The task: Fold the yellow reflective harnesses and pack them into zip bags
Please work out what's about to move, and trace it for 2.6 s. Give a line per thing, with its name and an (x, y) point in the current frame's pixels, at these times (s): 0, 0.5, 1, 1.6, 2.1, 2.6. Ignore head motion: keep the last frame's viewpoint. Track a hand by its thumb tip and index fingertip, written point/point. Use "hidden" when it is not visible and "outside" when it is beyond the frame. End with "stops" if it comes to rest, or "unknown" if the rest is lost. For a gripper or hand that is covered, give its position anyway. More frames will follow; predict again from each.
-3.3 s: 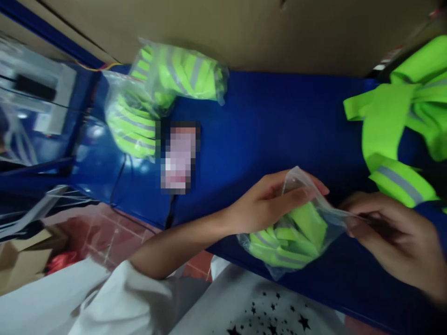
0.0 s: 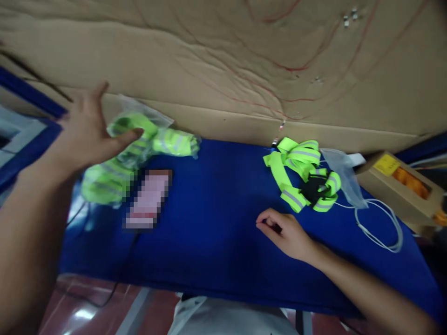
yellow reflective harness with black buckle: (302, 173) (299, 175) (264, 197) (268, 197) (270, 202) (264, 199)
left hand: (151, 132)/(117, 90) (310, 205)/(332, 180) (231, 230)/(247, 226) (241, 215)/(248, 207) (260, 259)/(266, 228) (241, 228)/(250, 219)
right hand: (258, 226)/(257, 225) (257, 231)/(256, 229) (275, 232)/(274, 228) (278, 209)/(264, 202) (280, 238)/(277, 244) (260, 256)/(257, 239)

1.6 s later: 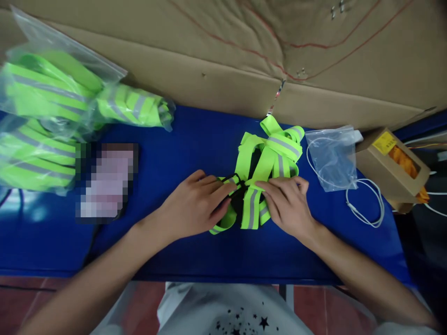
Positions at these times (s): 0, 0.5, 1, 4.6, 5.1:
yellow reflective harness with black buckle: (260, 177) (259, 182) (251, 178) (243, 190) (255, 196)
left hand: (229, 198)/(237, 189) (250, 244)/(257, 211) (230, 212)/(240, 202) (229, 153)/(227, 125) (238, 202)/(266, 191)
right hand: (271, 191)/(257, 183) (274, 223)/(270, 229) (251, 242)/(247, 225) (281, 223)/(262, 208) (296, 202)/(276, 178)

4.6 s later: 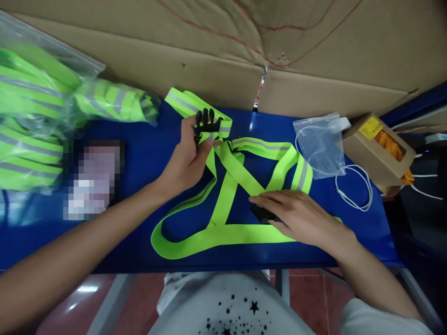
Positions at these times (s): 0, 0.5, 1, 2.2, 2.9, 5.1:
yellow reflective harness with black buckle: (230, 181) (242, 186) (248, 183) (241, 208) (197, 214) (228, 204)
left hand: (213, 144)/(208, 115) (224, 192)/(249, 179) (230, 199)/(252, 185) (234, 253)/(239, 130) unknown
right hand: (271, 212)/(250, 198) (284, 190)/(262, 166) (281, 190)/(262, 161) (281, 236)/(280, 180) (285, 237)/(221, 198) (242, 211)/(234, 171)

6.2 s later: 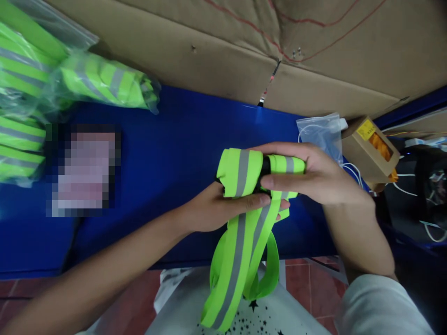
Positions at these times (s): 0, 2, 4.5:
yellow reflective harness with black buckle: (250, 214) (256, 200) (224, 160)
left hand: (273, 197)/(283, 188) (278, 208)/(287, 209) (244, 158)/(244, 148)

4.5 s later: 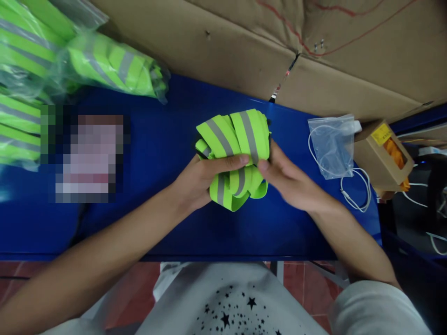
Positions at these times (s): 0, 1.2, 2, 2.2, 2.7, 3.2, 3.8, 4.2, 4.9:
yellow reflective harness with black buckle: (234, 156) (252, 188) (257, 178) (244, 164) (256, 164) (244, 146) (242, 146) (264, 182) (264, 182)
clear plastic zip bag: (332, 145) (332, 145) (332, 145) (332, 145) (332, 145) (332, 145) (313, 145) (288, 129) (280, 136)
left hand: (256, 157)/(255, 146) (267, 208)/(267, 192) (274, 205)/(277, 189) (255, 176)/(270, 171) (268, 186)/(268, 162) (258, 152)/(258, 143) (249, 142)/(247, 139) (267, 190)/(263, 169) (270, 184)/(268, 169)
right hand: (261, 157)/(249, 125) (251, 191)/(245, 156) (259, 174)/(253, 144) (257, 182)/(238, 159) (266, 175)/(257, 128) (270, 146)/(259, 123) (279, 157)/(286, 146) (283, 163)/(279, 154) (287, 163)/(281, 154)

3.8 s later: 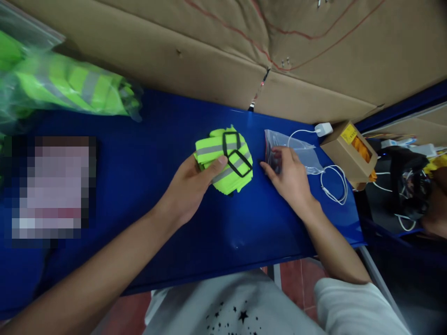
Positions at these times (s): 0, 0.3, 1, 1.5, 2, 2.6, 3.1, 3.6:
yellow reflective harness with black buckle: (226, 160) (250, 192) (250, 193) (243, 191) (235, 176) (248, 182) (264, 177) (265, 174)
clear plastic zip bag: (292, 152) (267, 139) (259, 148) (281, 126) (259, 126) (253, 135) (262, 141) (244, 135)
left hand: (231, 156)/(229, 151) (253, 200)/(248, 179) (256, 195)/(253, 179) (253, 186)/(252, 174) (244, 174)/(238, 161) (251, 180)/(248, 165) (243, 179)/(240, 161) (246, 189)/(243, 181)
right hand: (264, 164)/(269, 153) (267, 170)/(263, 161) (270, 171)/(263, 164) (267, 190)/(253, 182) (267, 182)/(257, 171) (250, 192)/(245, 156) (268, 176)/(265, 151) (270, 170)/(263, 153)

